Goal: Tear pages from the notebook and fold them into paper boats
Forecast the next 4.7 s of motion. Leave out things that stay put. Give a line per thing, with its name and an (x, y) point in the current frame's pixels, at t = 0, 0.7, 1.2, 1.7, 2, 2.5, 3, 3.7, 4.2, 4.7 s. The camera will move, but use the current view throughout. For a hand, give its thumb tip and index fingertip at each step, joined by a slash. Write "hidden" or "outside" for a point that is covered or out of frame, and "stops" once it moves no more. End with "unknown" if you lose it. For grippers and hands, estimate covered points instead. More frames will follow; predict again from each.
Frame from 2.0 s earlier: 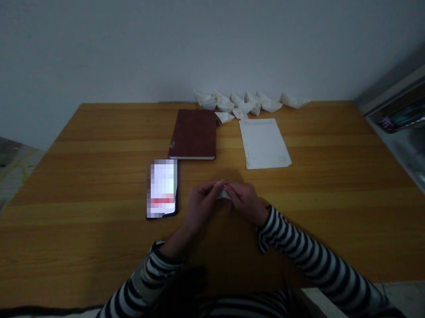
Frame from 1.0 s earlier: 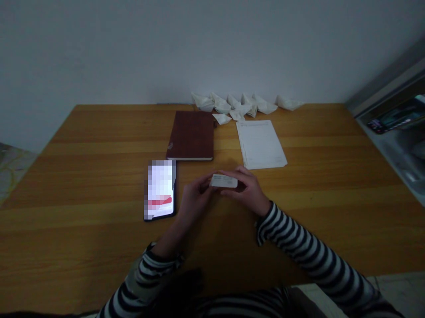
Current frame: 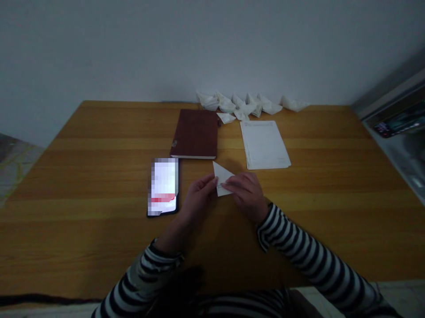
white folded paper sheet: (222, 179) (229, 179) (225, 181) (227, 180) (230, 183) (232, 184) (223, 182) (226, 185) (226, 184) (227, 179)
left hand: (221, 180)/(224, 172) (232, 191)/(235, 183) (227, 185)/(229, 183) (227, 183)/(231, 183) (227, 185)/(231, 186) (230, 185)/(234, 192) (214, 178)/(216, 197) (226, 181)/(222, 201) (223, 182)/(223, 203) (219, 179)/(214, 166)
right hand: (231, 188)/(220, 188) (227, 184)/(229, 186) (226, 184)/(222, 188) (227, 182)/(228, 178) (228, 180)/(232, 181) (230, 180)/(236, 180) (226, 187)/(233, 187) (226, 184)/(226, 174) (231, 179)/(227, 167) (227, 185)/(224, 178)

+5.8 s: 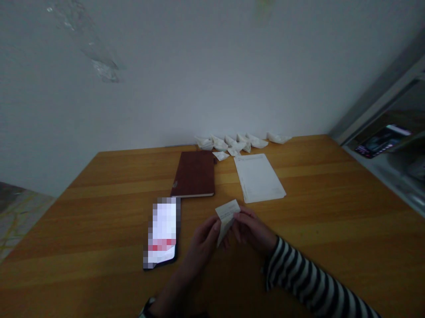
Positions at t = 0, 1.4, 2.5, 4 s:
left hand: (224, 222)/(230, 224) (225, 225)/(222, 226) (226, 225)/(233, 235) (229, 228)/(222, 211)
right hand: (233, 215)/(228, 220) (228, 223)/(229, 213) (229, 216)/(229, 224) (226, 221)/(234, 191)

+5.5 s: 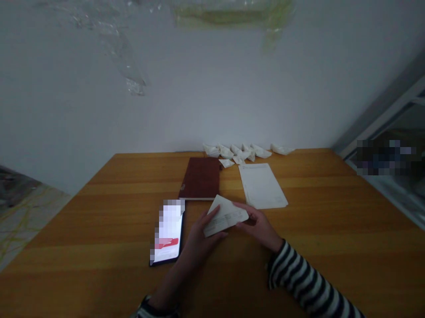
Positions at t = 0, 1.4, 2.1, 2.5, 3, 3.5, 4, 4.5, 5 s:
white folded paper sheet: (224, 216) (228, 215) (226, 221) (228, 220) (227, 226) (228, 220) (225, 218) (225, 222) (223, 223)
left hand: (224, 233)/(218, 207) (223, 224)/(219, 212) (223, 228)/(222, 213) (222, 230)/(225, 220) (225, 237)/(226, 226) (213, 214)/(214, 208) (223, 222)/(220, 230) (222, 220)/(218, 218) (221, 220)/(212, 207)
right hand: (236, 226)/(233, 204) (234, 225)/(239, 197) (233, 225)/(234, 226) (235, 226)/(231, 211) (235, 233)/(233, 227) (241, 214)/(233, 215) (230, 222)/(232, 225) (236, 215)/(235, 228) (234, 218)/(233, 230)

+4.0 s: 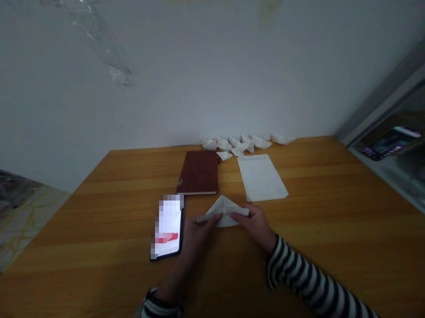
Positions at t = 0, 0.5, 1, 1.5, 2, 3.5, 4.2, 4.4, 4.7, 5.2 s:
white folded paper sheet: (224, 211) (224, 215) (223, 216) (228, 208) (224, 216) (221, 212) (231, 215) (229, 209) (234, 211) (233, 215)
left hand: (222, 216)/(219, 223) (221, 214)/(217, 211) (220, 214)/(211, 200) (215, 212)/(217, 212) unknown
right hand: (230, 215)/(232, 218) (235, 208)/(235, 221) (233, 212)/(233, 223) (240, 204)/(238, 220) (236, 211)/(238, 226) (234, 215)/(233, 213) (236, 216)/(240, 199) (242, 208)/(245, 203) (240, 210)/(239, 213) (238, 210)/(234, 214)

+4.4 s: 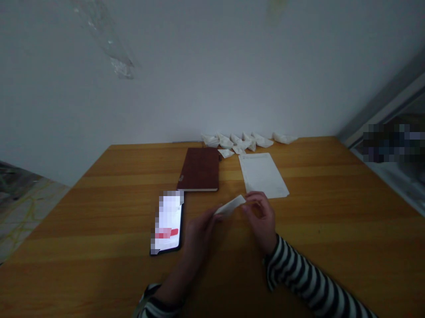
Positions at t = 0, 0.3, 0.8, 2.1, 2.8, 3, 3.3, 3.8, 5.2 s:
white folded paper sheet: (230, 207) (234, 208) (233, 212) (231, 240) (227, 242) (227, 243) (227, 244) (223, 242) (231, 238)
left hand: (217, 217)/(221, 208) (215, 224)/(225, 207) (226, 220)/(233, 211) (228, 215)/(229, 215) (225, 213)/(229, 216) (226, 215)/(229, 218) (228, 216)/(230, 217) (223, 212)/(226, 215) (232, 223)/(237, 223)
right hand: (243, 206)/(246, 201) (241, 207)/(239, 211) (239, 207)/(235, 212) (233, 212)/(227, 214) (226, 219)/(227, 219) (226, 219)/(227, 220) (226, 220)/(228, 221) (231, 214)/(225, 219) (232, 212)/(230, 214)

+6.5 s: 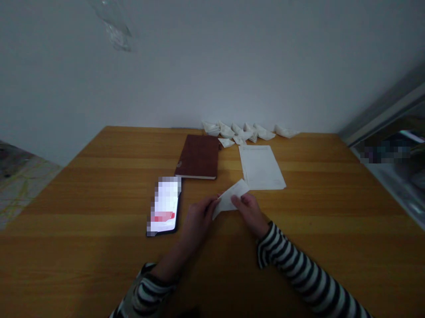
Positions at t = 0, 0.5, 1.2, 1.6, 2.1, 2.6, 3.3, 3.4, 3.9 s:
white folded paper sheet: (230, 197) (232, 205) (225, 214) (228, 212) (214, 195) (228, 203) (218, 207) (218, 206) (216, 204)
left hand: (217, 202)/(222, 201) (226, 205)/(230, 217) (228, 214)/(232, 212) (222, 214)/(228, 197) (209, 200)/(213, 189) (220, 207)/(226, 192) (216, 198)/(217, 189) (217, 199)/(216, 189) (222, 205)/(217, 184)

